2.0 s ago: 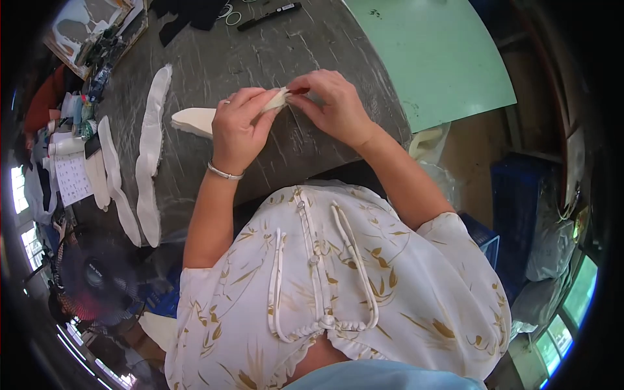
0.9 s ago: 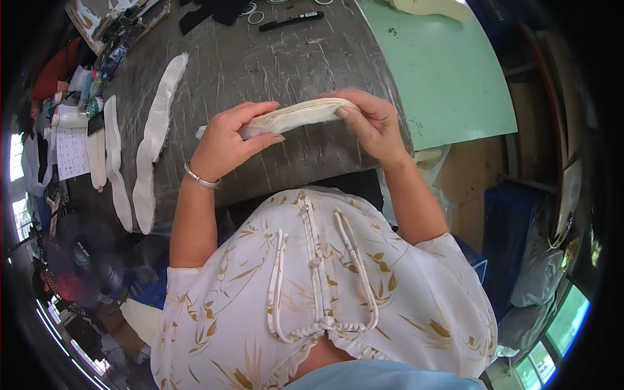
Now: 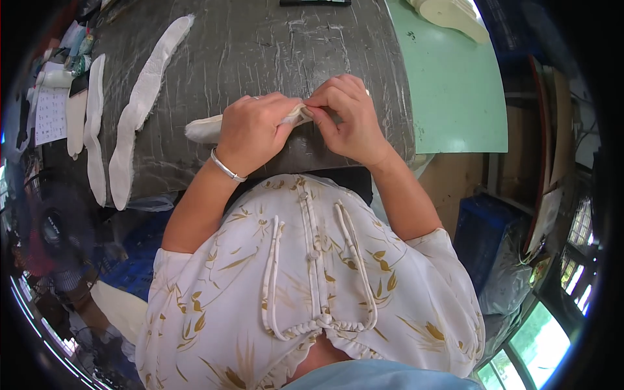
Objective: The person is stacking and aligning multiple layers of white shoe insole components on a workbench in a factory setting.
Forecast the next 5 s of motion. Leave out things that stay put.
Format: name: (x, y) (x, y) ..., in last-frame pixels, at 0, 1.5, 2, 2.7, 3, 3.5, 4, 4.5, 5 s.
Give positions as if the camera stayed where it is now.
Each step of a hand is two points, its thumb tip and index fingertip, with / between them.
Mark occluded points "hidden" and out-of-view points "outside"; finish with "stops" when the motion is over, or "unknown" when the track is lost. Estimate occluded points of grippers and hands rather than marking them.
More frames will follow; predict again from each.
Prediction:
fleece-lined cream insole: (255, 123) (324, 79) (315, 71) (383, 63) (459, 62) (452, 27) (460, 26) stops
left hand: (292, 122)/(303, 107) (247, 73)/(247, 61) (276, 69)/(285, 57) (295, 104)/(294, 84) (271, 112)/(273, 97) (269, 115)/(277, 106) (272, 115)/(279, 104) (265, 109)/(265, 105) (138, 134)/(123, 134)
right hand: (312, 113)/(316, 108) (365, 83)/(351, 42) (340, 63)/(326, 47) (389, 81)/(387, 64) (466, 74)/(463, 65) (473, 42)/(473, 35) (468, 40)/(470, 37) (438, 83)/(437, 74) (342, 33)/(339, 30)

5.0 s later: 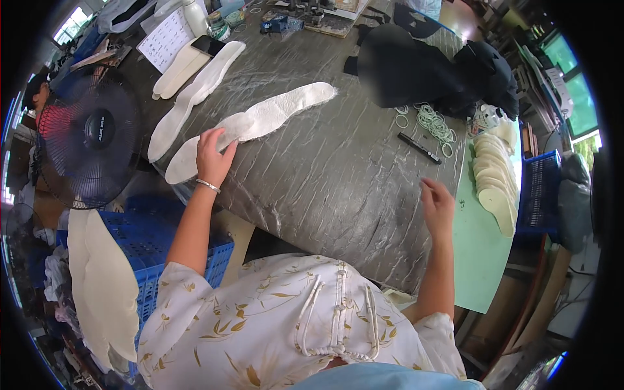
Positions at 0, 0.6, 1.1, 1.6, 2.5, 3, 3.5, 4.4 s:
white fleece insole layer: (285, 104) (294, 106) (300, 122) (356, 184) (373, 214) (373, 214) (363, 189) (372, 185)
left hand: (234, 143)/(223, 130) (252, 128)/(246, 129) (219, 113)/(217, 116) (251, 93)/(245, 93) (309, 182)/(308, 168) (299, 215)/(295, 221) (366, 122)/(366, 114) (176, 263)/(161, 256)
right hand: (426, 187)/(425, 183) (335, 97)/(339, 100) (356, 122)/(358, 125) (414, 216)/(415, 214) (434, 251)/(432, 249) (413, 158)/(424, 138) (356, 255)/(394, 233) (432, 175)/(431, 161)

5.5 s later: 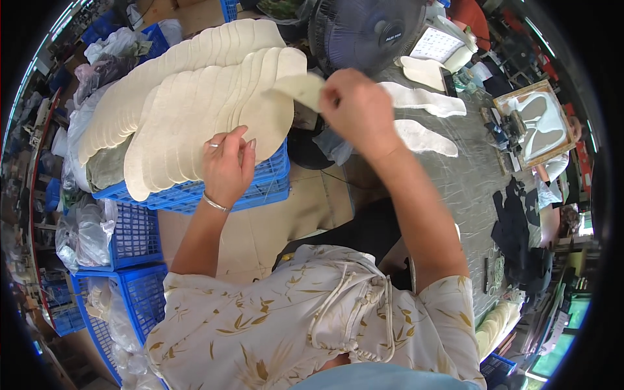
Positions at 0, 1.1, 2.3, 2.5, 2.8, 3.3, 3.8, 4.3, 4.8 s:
cream insole layer marked L: (300, 90) (460, 268) (453, 274) (452, 275) (451, 274) (450, 274) (448, 272) (439, 274) (435, 273)
left hand: (251, 143)/(247, 129) (434, 216)/(441, 209) (443, 231)/(440, 230) (440, 231)/(437, 230) (440, 231)/(437, 229) (439, 231)/(437, 229) (437, 225)/(434, 224) (432, 220)/(428, 218) (433, 217)/(427, 216)
right hand: (329, 92)/(336, 94) (479, 321)/(480, 318) (473, 328)/(469, 330) (472, 328)/(469, 330) (471, 327)/(467, 330) (470, 326)/(465, 329) (465, 325)/(462, 326) (453, 321)/(450, 320) (447, 318)/(444, 318)

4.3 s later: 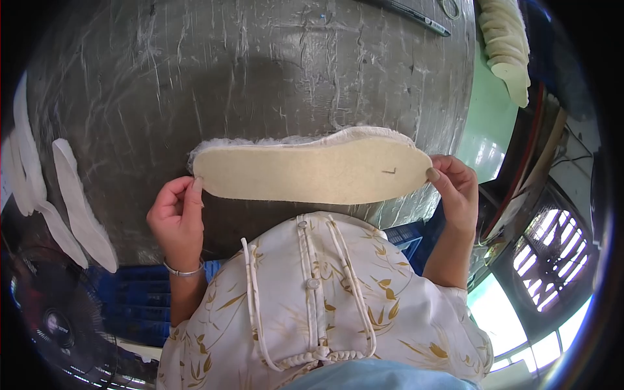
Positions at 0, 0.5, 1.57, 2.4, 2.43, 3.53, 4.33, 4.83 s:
fleece-lined cream insole: (513, 82) (513, 82) (513, 82) (513, 82) (513, 82) (505, 78) (465, 103) (446, 94)
white fleece insole layer: (317, 140) (317, 140) (317, 140) (383, 209) (384, 211) hidden hidden hidden
cream insole layer marked L: (314, 173) (308, 173) (297, 167) (309, 148) (309, 150) (307, 168) (309, 163) (309, 163)
left hand: (195, 182)/(193, 180) (189, 183)/(190, 183) (178, 181)/(179, 187) (312, 197)/(321, 178) (325, 198)/(342, 181) (338, 201)/(356, 182) (322, 66)/(313, 42) (318, 81)/(310, 54)
right hand: (430, 172)/(426, 167) (417, 162)/(413, 159) (403, 158)/(401, 158) (402, 152)/(397, 131) (403, 155)/(397, 132) (505, 74)/(511, 67) (476, 132)/(488, 111) (482, 120)/(476, 102)

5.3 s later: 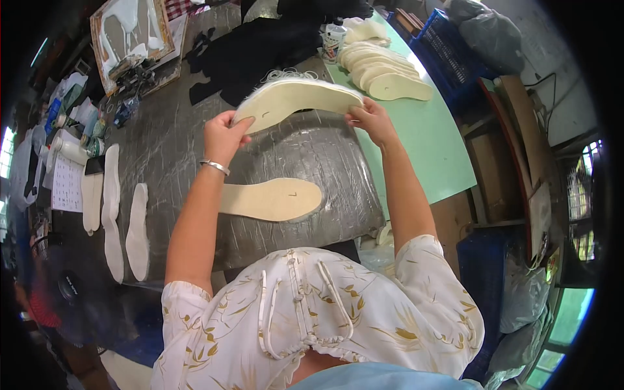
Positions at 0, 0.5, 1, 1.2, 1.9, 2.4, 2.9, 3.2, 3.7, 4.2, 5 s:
fleece-lined cream insole: (300, 97) (257, 84) (282, 102) (291, 115) (303, 125) (323, 138) (343, 152) (378, 155) (429, 161) (417, 169) (398, 113)
left hand: (251, 120)/(247, 118) (215, 128)/(215, 123) (220, 120)/(224, 120) (226, 125)/(231, 123) (234, 144)/(236, 134) (246, 149)/(248, 138) (308, 153)/(315, 140) (359, 166)/(361, 141) (396, 200)/(397, 183) (391, 211)/(387, 207) (341, 202)/(345, 189)
right hand: (350, 107)/(347, 100) (310, 68)/(306, 69) (335, 73)/(330, 84) (343, 88)/(340, 97) (365, 123)/(360, 125) (385, 156)/(381, 151) (353, 172)/(364, 134) (389, 159)/(386, 149) (448, 148)/(439, 141) (433, 141)/(424, 136) (411, 117)/(407, 109)

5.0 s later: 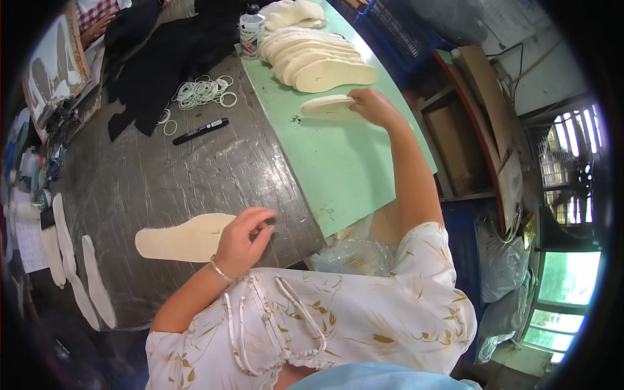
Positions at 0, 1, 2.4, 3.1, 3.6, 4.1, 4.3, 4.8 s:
fleece-lined cream insole: (336, 108) (340, 82) stops
white fleece insole layer: hidden hidden (127, 224) (124, 244) (139, 210) (161, 232) (176, 230) (207, 239)
cream insole layer marked L: (193, 240) (189, 241) (163, 235) (148, 265) (153, 258) (148, 184) (166, 181) hidden
left hand: (271, 231)/(273, 217) (134, 255)/(129, 248) (124, 248)/(130, 231) (117, 240)/(129, 237) (128, 195)/(137, 193) (122, 219)/(134, 207) (106, 200)/(125, 176) (161, 178)/(178, 172)
right hand: (355, 109)/(349, 100) (253, 235)/(248, 214) (165, 260)/(141, 204) (152, 245)/(131, 249) (175, 238)/(153, 240) (162, 195)/(161, 170) (181, 193)/(177, 180) (192, 218)/(195, 195)

